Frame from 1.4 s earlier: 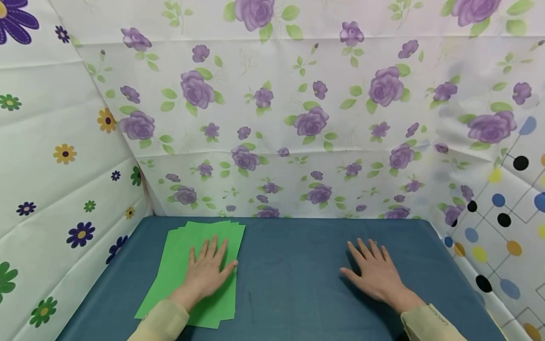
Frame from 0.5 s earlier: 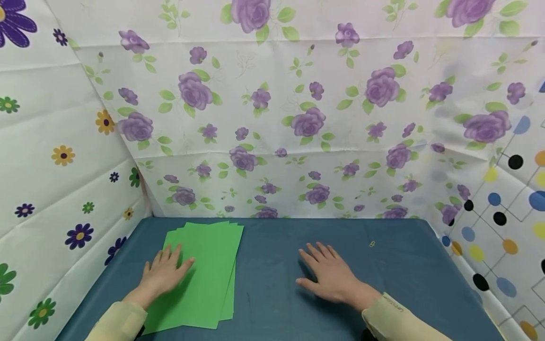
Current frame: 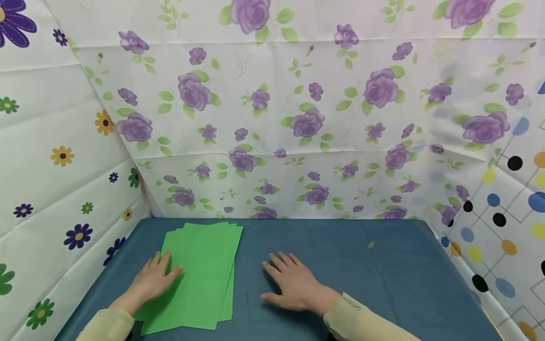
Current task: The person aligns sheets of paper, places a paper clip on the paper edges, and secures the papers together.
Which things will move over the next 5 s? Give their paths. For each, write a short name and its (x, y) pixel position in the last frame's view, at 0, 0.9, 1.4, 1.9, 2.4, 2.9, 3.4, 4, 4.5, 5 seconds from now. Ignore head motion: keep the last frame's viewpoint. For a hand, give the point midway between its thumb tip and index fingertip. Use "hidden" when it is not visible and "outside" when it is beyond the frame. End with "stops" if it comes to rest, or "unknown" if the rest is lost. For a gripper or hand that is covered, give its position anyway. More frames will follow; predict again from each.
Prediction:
stack of green paper sheets: (194, 272) (194, 272) (194, 273) (195, 273) (200, 274) (209, 273) (222, 273) (239, 274) (258, 274) (274, 274)
left hand: (176, 254) (175, 264) (177, 268) (178, 269) (181, 270) (192, 271) (205, 273) (221, 274) (239, 274) unknown
right hand: (260, 275) (210, 290) (207, 295) (209, 297) (213, 298) unknown

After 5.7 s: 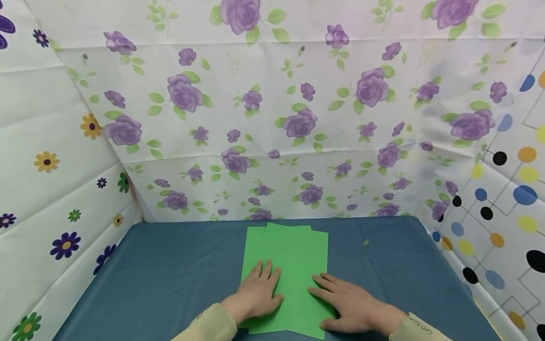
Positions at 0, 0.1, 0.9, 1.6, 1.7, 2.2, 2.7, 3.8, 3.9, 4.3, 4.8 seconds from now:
left hand: (280, 279) (279, 279) (234, 249) (230, 266) (231, 267) (236, 268) (237, 268) (236, 272) stops
right hand: (310, 301) (310, 301) (335, 258) (334, 270) (333, 270) (332, 271) (331, 272) (334, 277) (334, 278) (331, 280) (325, 279)

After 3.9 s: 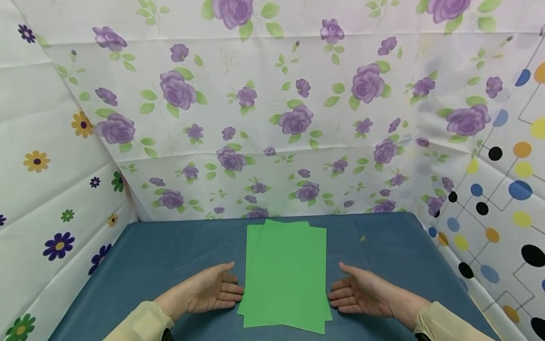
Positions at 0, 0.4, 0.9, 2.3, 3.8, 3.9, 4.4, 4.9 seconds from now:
stack of green paper sheets: (286, 273) (285, 272) (284, 269) (284, 262) (278, 250) stops
left hand: (234, 271) (235, 271) (233, 272) (241, 273) (256, 265) stops
right hand: (331, 275) (327, 277) (322, 277) (318, 280) (293, 278) stops

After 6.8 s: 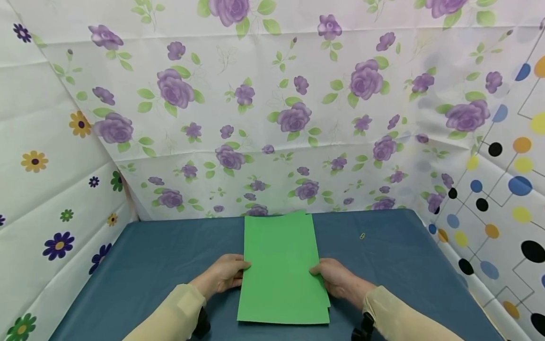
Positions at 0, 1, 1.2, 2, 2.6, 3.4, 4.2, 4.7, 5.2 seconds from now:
stack of green paper sheets: (281, 266) (282, 245) (281, 243) (282, 225) (283, 218) (282, 219) (282, 223) stops
left hand: (250, 259) (248, 243) (247, 241) (247, 232) stops
right hand: (306, 264) (311, 234) (311, 232) (312, 223) (313, 223) (311, 224) (310, 230) stops

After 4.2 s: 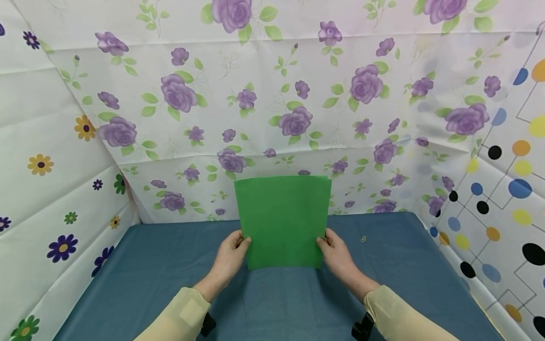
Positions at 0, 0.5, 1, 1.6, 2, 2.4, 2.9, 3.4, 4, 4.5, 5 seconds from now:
left hand: (249, 234) (251, 236) (252, 233) (251, 215) (250, 208) (253, 209) (257, 216) stops
right hand: (312, 232) (311, 234) (310, 233) (315, 214) (314, 204) (313, 201) (315, 184) (274, 185) (243, 195) (264, 190) (307, 181)

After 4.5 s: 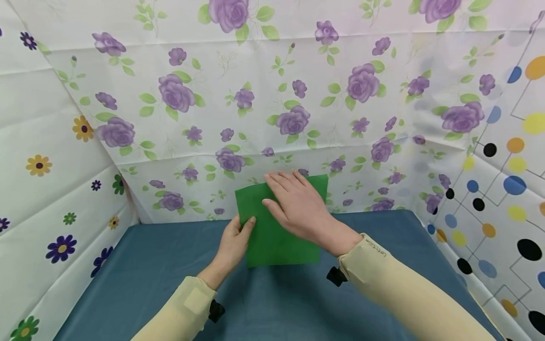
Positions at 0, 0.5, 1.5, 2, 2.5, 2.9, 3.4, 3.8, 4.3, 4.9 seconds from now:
stack of green paper sheets: (284, 226) (283, 226) (283, 225) (285, 232) (288, 252) (288, 261) (288, 265) stops
left hand: (254, 213) (252, 213) (256, 225) (256, 224) (259, 239) (259, 249) (260, 254) (260, 255) (257, 248) (257, 249)
right hand: (262, 189) (305, 179) (308, 215) (309, 220) (308, 236) (307, 244) (308, 245) (309, 247) stops

